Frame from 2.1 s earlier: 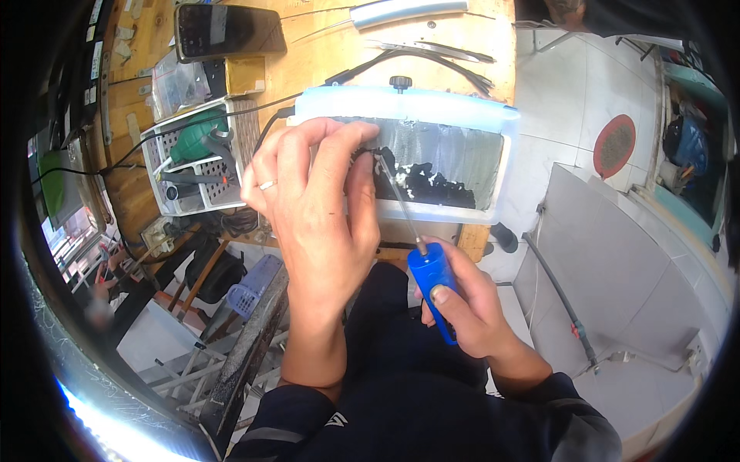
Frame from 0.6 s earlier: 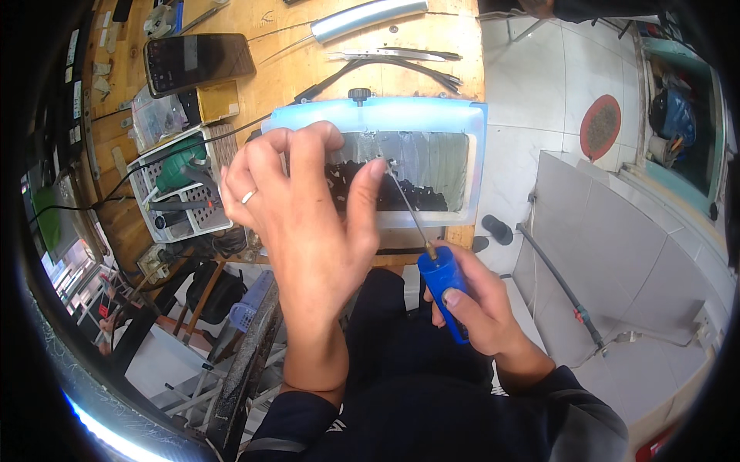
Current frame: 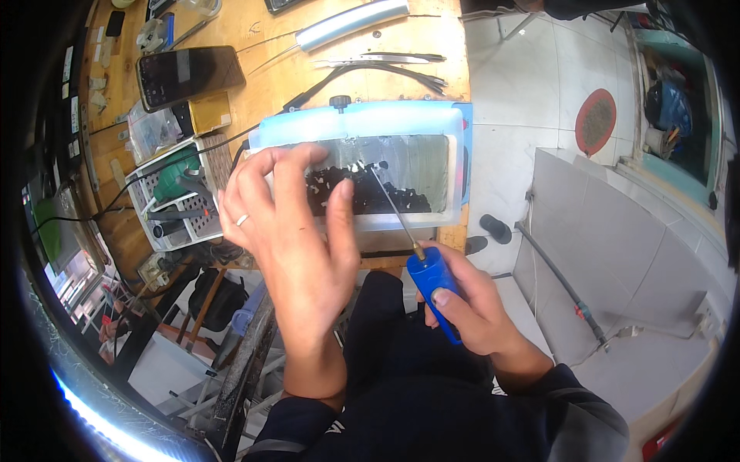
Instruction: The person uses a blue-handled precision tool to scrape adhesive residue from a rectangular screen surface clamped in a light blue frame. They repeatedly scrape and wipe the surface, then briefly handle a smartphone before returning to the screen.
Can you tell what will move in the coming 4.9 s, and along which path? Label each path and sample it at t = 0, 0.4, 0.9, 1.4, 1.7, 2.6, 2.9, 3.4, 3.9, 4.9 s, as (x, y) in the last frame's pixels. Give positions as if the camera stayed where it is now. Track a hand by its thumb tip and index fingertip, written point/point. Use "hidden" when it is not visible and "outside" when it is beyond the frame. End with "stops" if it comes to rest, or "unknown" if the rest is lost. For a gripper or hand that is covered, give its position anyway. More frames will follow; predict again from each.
blue-handled rotary scraper tool: (431, 278) (426, 280) (431, 278) (435, 283) (434, 284) (444, 282) (433, 287) (436, 289) (435, 291) (430, 295)
left hand: (339, 187)/(314, 156) (362, 161)/(314, 148) (367, 169)/(311, 146) (375, 182)/(324, 160) (355, 184)/(323, 161) (392, 176)/(365, 155) (363, 194)/(360, 173) (365, 194)/(357, 175) (367, 189)/(355, 169) (374, 185)/(348, 160)
right hand: (436, 295)/(422, 246) (429, 297)/(418, 249) (432, 294)/(422, 247) (437, 297)/(427, 249) (436, 301)/(427, 251) (445, 297)/(438, 249) (438, 302)/(428, 255) (439, 303)/(429, 257) (438, 306)/(430, 257) (432, 311)/(426, 262)

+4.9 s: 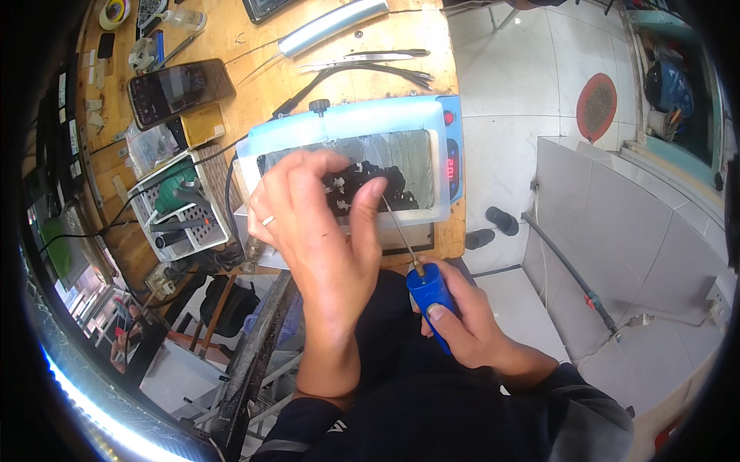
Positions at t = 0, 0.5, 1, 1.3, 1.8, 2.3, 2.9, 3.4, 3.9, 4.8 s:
blue-handled rotary scraper tool: (429, 292) (413, 290) (398, 330) (402, 282) (379, 274) (379, 275) (381, 274) (389, 275) (388, 278) (401, 276)
left hand: (363, 185)/(334, 162) (306, 209)/(310, 186) (256, 270)/(280, 279) (308, 224)/(289, 207) (294, 189)/(287, 168) (300, 182)/(286, 167) (309, 169)/(285, 153) (323, 153)/(291, 156) (331, 153)/(286, 156) (332, 162)/(295, 154)
right hand: (431, 308)/(423, 259) (417, 311)/(404, 261) (413, 348)/(384, 297) (406, 299)/(387, 254) (378, 288)/(367, 242) (379, 289)/(367, 245) (381, 288)/(372, 244) (386, 289)/(379, 242) (388, 292)/(382, 244) (399, 291)/(395, 243)

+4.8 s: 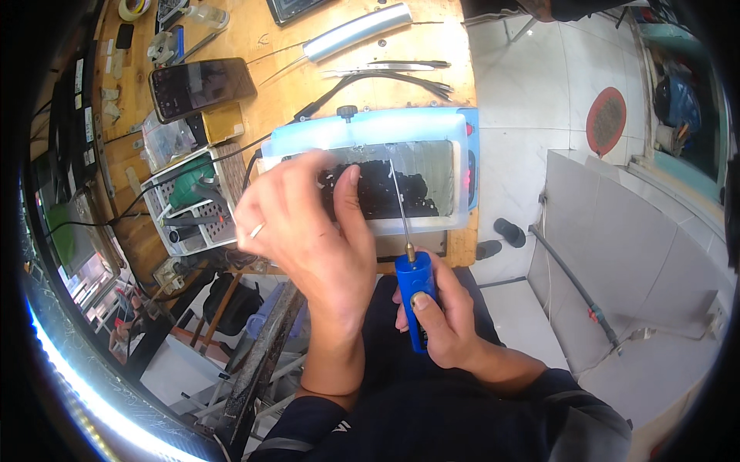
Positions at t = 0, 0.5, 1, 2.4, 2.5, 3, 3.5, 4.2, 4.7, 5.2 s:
blue-handled rotary scraper tool: (414, 282) (422, 282) (417, 285) (415, 288) (421, 288) (425, 290) (436, 288) (468, 304) (497, 281) (495, 283)
left hand: (355, 167)/(320, 157) (379, 163)/(348, 163) (385, 163)/(354, 160) (363, 179)/(347, 170) (361, 182)/(346, 174) (399, 176)/(364, 160) (406, 176)/(390, 167) (411, 249)/(400, 251) (310, 250)/(303, 245) (411, 211)/(401, 193)
right hand: (412, 296)/(409, 249) (422, 296)/(419, 250) (414, 301)/(412, 254) (419, 301)/(413, 258) (422, 302)/(417, 257) (429, 304)/(421, 259) (440, 301)/(430, 259) (473, 321)/(448, 275) (504, 292)/(473, 257) (501, 293)/(476, 258)

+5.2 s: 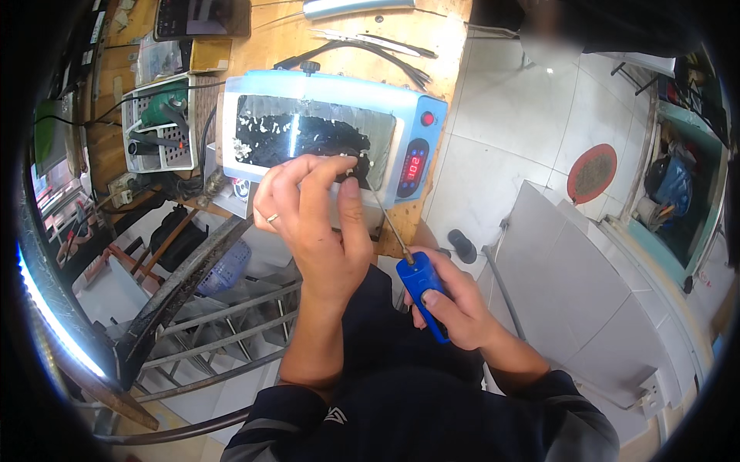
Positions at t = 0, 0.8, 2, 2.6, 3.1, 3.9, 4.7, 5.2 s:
blue-handled rotary scraper tool: (420, 282) (427, 283) (441, 276) (401, 305) (503, 234) (515, 202) stops
left hand: (349, 181)/(344, 161) (369, 181)/(345, 168) (367, 175)/(346, 169) (239, 237)/(264, 245) (372, 204)/(367, 166) (355, 187)/(356, 147) (361, 158)/(357, 149) (381, 158)/(352, 155)
right hand: (422, 294)/(408, 252) (429, 296)/(414, 253) (447, 290)/(427, 245) (418, 328)/(387, 278) (515, 257)/(480, 209) (524, 217)/(482, 183) (519, 222)/(477, 193) (519, 218)/(480, 187)

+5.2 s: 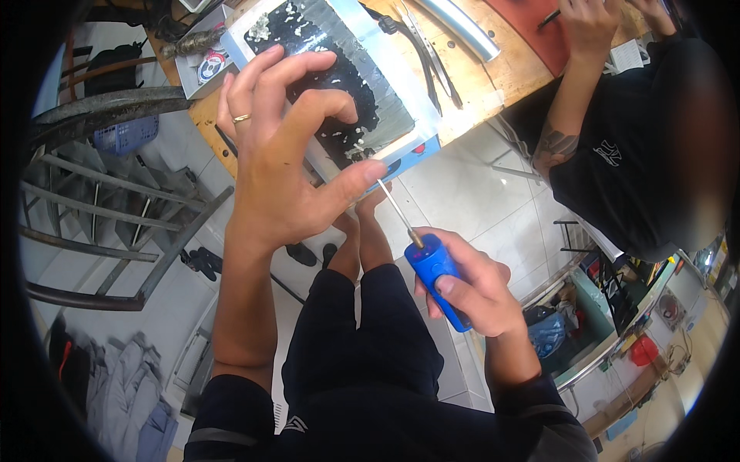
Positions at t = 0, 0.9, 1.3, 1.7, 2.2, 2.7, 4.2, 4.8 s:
blue-handled rotary scraper tool: (431, 266) (434, 265) (445, 260) (449, 259) (443, 260) (448, 253) (455, 255) (424, 264)
left hand: (369, 148)/(345, 124) (358, 124)/(337, 113) (367, 128)/(338, 120) (375, 131)/(359, 83) (371, 113)/(351, 75) (367, 106)/(347, 73) (347, 94)/(357, 82) (358, 151)/(356, 93)
right hand: (433, 281)/(414, 232) (439, 279)/(421, 233) (449, 272)/(428, 227) (451, 270)/(430, 228) (448, 274)/(427, 228) (454, 268)/(435, 223) (460, 268)/(438, 223) (427, 278)/(410, 230)

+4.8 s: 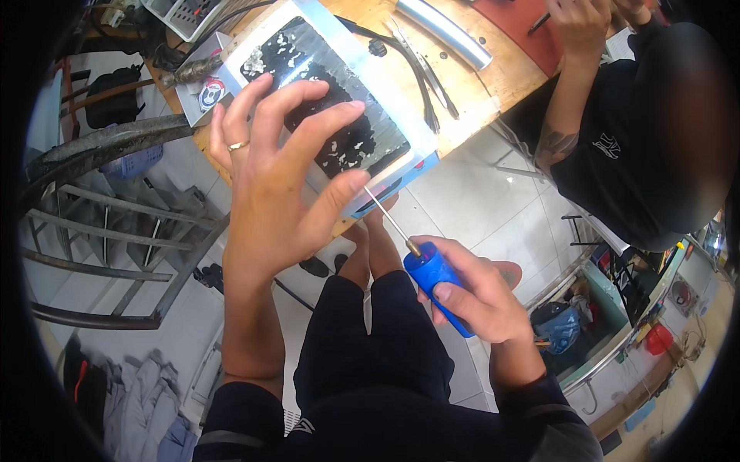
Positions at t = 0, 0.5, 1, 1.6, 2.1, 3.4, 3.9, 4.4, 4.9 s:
blue-handled rotary scraper tool: (430, 273) (429, 273) (442, 269) (445, 264) (447, 259) (441, 269) (433, 268) (443, 256) (448, 257)
left hand: (359, 171)/(353, 115) (351, 142)/(351, 112) (361, 142)/(350, 112) (359, 141)/(347, 114) (370, 155)/(351, 112) (358, 142)/(351, 114) (357, 129)/(346, 107) (376, 144)/(348, 106) (379, 140)/(345, 100)
right hand: (434, 287)/(415, 241) (432, 288)/(414, 244) (446, 280)/(424, 238) (449, 277)/(428, 234) (451, 274)/(430, 231) (447, 283)/(425, 239) (436, 284)/(417, 237) (446, 271)/(427, 228) (451, 271)/(432, 227)

